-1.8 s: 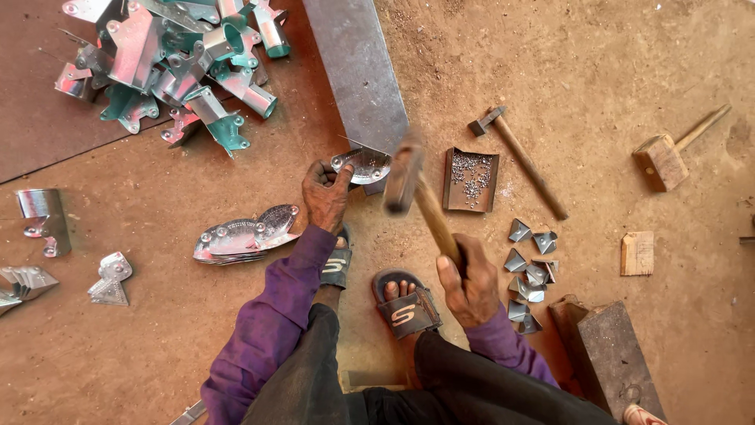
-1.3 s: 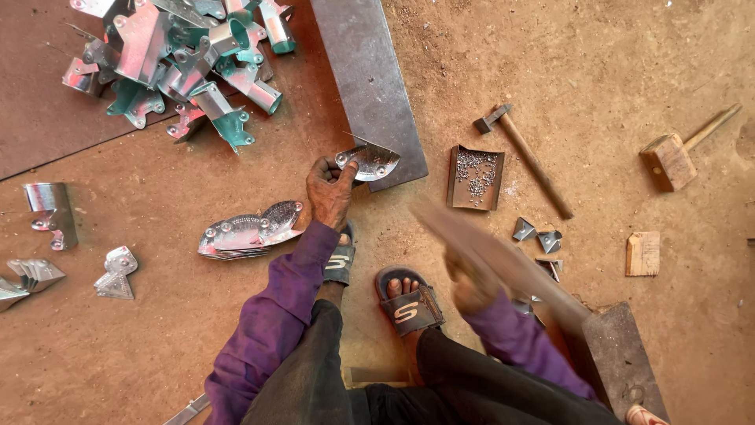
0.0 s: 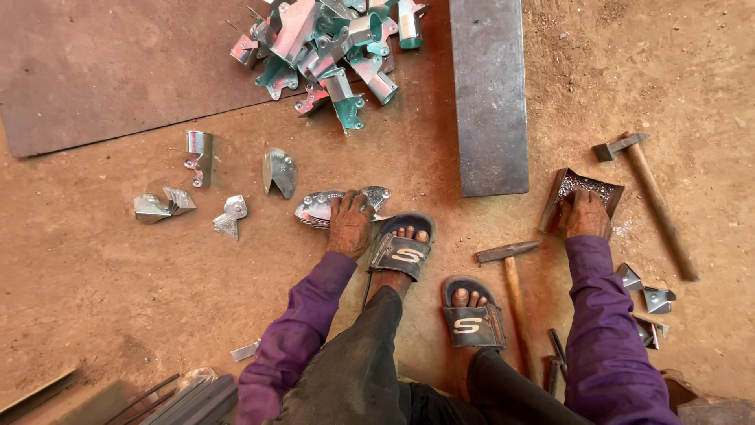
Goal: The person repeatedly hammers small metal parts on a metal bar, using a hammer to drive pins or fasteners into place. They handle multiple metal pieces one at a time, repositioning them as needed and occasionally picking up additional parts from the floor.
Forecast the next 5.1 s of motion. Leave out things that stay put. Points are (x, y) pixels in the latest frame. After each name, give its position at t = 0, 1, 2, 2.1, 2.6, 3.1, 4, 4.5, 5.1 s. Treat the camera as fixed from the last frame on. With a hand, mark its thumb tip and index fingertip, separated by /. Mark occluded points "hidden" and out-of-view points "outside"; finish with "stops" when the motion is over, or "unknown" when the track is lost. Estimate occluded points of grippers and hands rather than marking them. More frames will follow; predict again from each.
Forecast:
wooden-handled cross-peen hammer: (513, 289) (513, 289) (547, 283) (555, 276) (537, 231) (561, 235) (551, 301) stops
folded half-round metal plate: (372, 201) (480, 181) (494, 181) (494, 182) (490, 182) (491, 181) (498, 174) (530, 186) (508, 168)
left hand: (369, 222)/(371, 208) (448, 199)/(459, 189) (467, 201)/(479, 192) (465, 199)/(478, 193) (464, 199)/(481, 188) (465, 198)/(480, 189) (466, 196)/(491, 171) (501, 201)/(500, 175) (477, 175)/(468, 171)
right hand: (565, 204)/(575, 195) (503, 188)/(514, 183) (551, 329)/(548, 340) (558, 323)/(549, 337) (544, 282)/(551, 285) (562, 290)/(572, 284) (550, 337)/(546, 343) (596, 212)/(607, 195) (582, 207)/(596, 201)

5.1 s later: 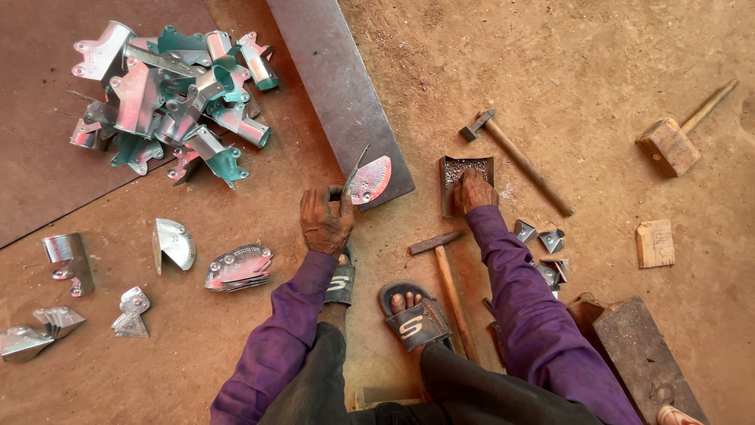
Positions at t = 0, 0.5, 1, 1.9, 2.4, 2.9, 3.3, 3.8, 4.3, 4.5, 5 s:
wooden-handled cross-peen hammer: (448, 280) (448, 280) (448, 280) (456, 283) (433, 245) (418, 238) (458, 266) (428, 236) (449, 290) stops
folded half-round metal plate: (368, 179) (423, 213) (446, 221) (377, 174) (383, 181) (386, 180) (385, 182) (383, 182) (366, 187) (359, 188) (378, 193)
left hand: (347, 192)/(337, 191) (395, 234)/(389, 230) (426, 231)/(417, 229) (361, 194)/(351, 192) (363, 201)/(354, 188) (365, 201)/(358, 199) (364, 201)/(359, 200) (361, 201)/(356, 197) (360, 180)/(369, 171) (403, 189)/(416, 179) (352, 195)/(329, 187)
right hand: (457, 185)/(466, 176) (498, 235)/(502, 232) (510, 254)/(517, 247) (460, 318)/(475, 314) (456, 283)/(452, 294) (434, 273)/(440, 266) (461, 303)/(451, 294) (446, 279)/(458, 280) (480, 264)/(482, 261) (475, 205)/(472, 194) (472, 199)/(479, 197)

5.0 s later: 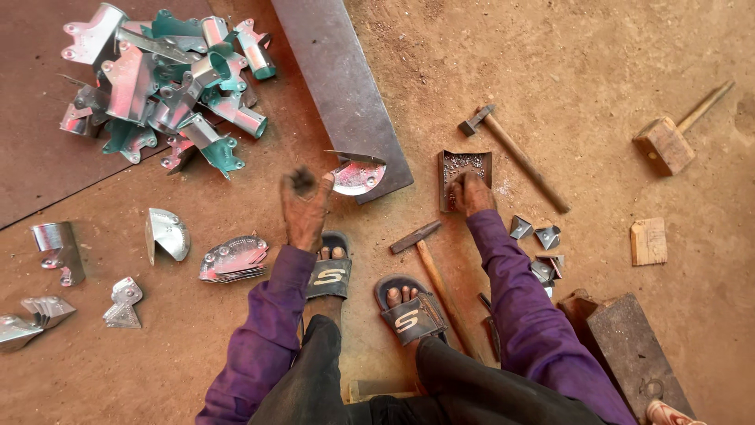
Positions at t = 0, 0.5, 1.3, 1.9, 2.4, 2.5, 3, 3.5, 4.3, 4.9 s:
wooden-handled cross-peen hammer: (434, 275) (434, 275) (434, 264) (393, 215) (396, 213) (406, 212) (414, 217) (510, 310) (435, 270) (431, 277)
folded half-round metal plate: (357, 175) (320, 161) (346, 167) (348, 171) (351, 171) (348, 173) (352, 172) (352, 169) (142, 196) (147, 237)
left hand: (330, 176)/(307, 168) (293, 171)/(291, 170) (321, 176)/(320, 175) (327, 178)/(322, 177) (329, 177)/(323, 178) (328, 178)/(322, 178) (329, 178)/(323, 179) (328, 177)/(321, 178) (114, 234)/(111, 233) (177, 288)/(162, 269)
right hand: (457, 183)/(464, 181) (370, 186)/(377, 180) (449, 297)/(466, 294) (416, 255)/(428, 253) (417, 255)/(429, 260) (433, 261)/(439, 261) (436, 270)/(442, 260) (471, 309)/(464, 281) (441, 304)/(456, 305) (454, 219)/(451, 213)

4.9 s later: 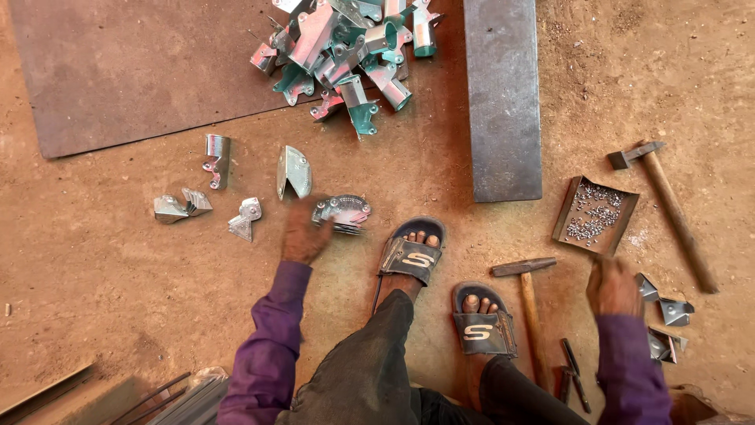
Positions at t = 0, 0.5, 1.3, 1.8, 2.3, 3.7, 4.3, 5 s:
wooden-handled cross-peen hammer: (530, 307) (530, 307) (530, 307) (530, 307) (530, 307) (556, 230) (566, 227) (567, 246)
folded half-round metal plate: (342, 210) (352, 214) (413, 183) (531, 191) (484, 181) (506, 181) stops
left hand: (328, 220)/(324, 201) (352, 229)/(352, 221) (406, 188)/(407, 176) (518, 206)/(527, 191) (477, 195)/(480, 188) (486, 193)/(512, 172) (485, 193)/(509, 176) (485, 194)/(504, 183)
right hand: (597, 265)/(594, 259) (582, 223)/(592, 221) (584, 235)/(596, 226) (598, 242)/(604, 240) (544, 188)/(550, 185) (568, 274)/(571, 287) (582, 277)/(581, 281) (572, 293)/(585, 299)

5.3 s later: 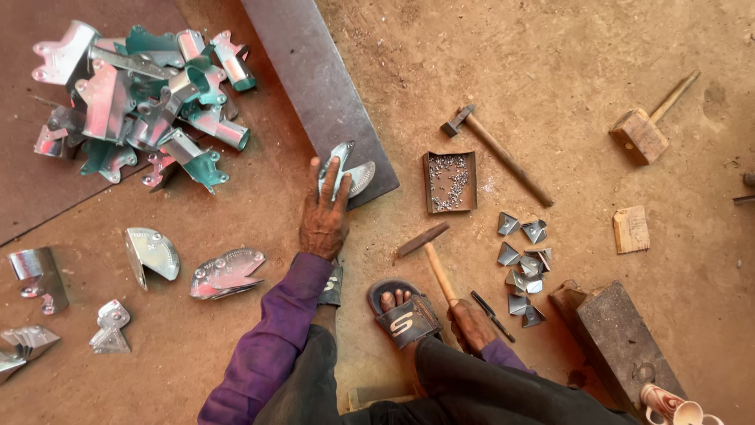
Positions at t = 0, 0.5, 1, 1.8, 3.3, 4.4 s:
wooden-handled cross-peen hammer: (439, 272) (440, 279) (440, 279) (440, 279) (394, 213) (412, 236)
folded half-round metal plate: (348, 172) (363, 180) (357, 176) (319, 158) (353, 164) (356, 167)
left hand: (331, 204)/(350, 179) (344, 201)/(328, 188) (332, 195)/(326, 192) (301, 185)/(290, 186) (332, 188)/(324, 185) (332, 186)/(327, 185)
right hand: (454, 309)/(461, 309) (440, 180)/(444, 162) (447, 189)/(450, 186) (355, 185)/(353, 176) (420, 257)/(427, 255) (433, 274)/(425, 293)

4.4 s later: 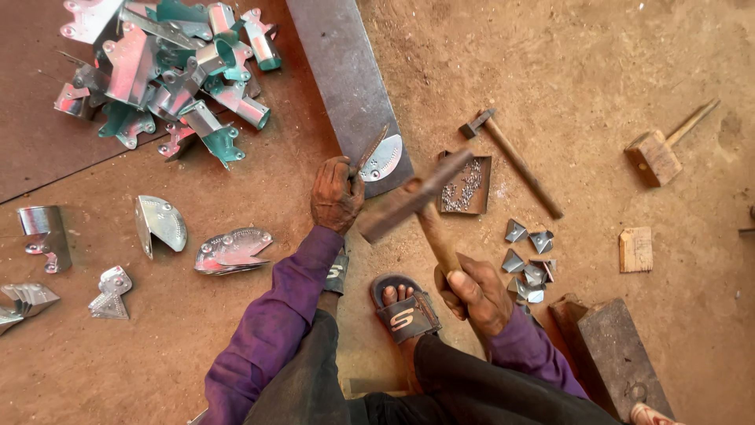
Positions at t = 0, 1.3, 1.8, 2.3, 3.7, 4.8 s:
wooden-handled cross-peen hammer: (434, 230) (442, 273) stops
folded half-round metal plate: (380, 157) (354, 168) (361, 174) (365, 174) (329, 166) (358, 177)
left hand: (354, 173)/(349, 171) (407, 176)/(423, 160) (343, 177)/(339, 178) (348, 177)/(345, 177) (310, 171)/(310, 169) (341, 180)/(339, 181)
right hand: (456, 269)/(442, 288) (463, 279)/(458, 269) (455, 229)/(461, 230) (450, 195)/(455, 188) (407, 220)/(407, 212) (450, 198)/(450, 189)

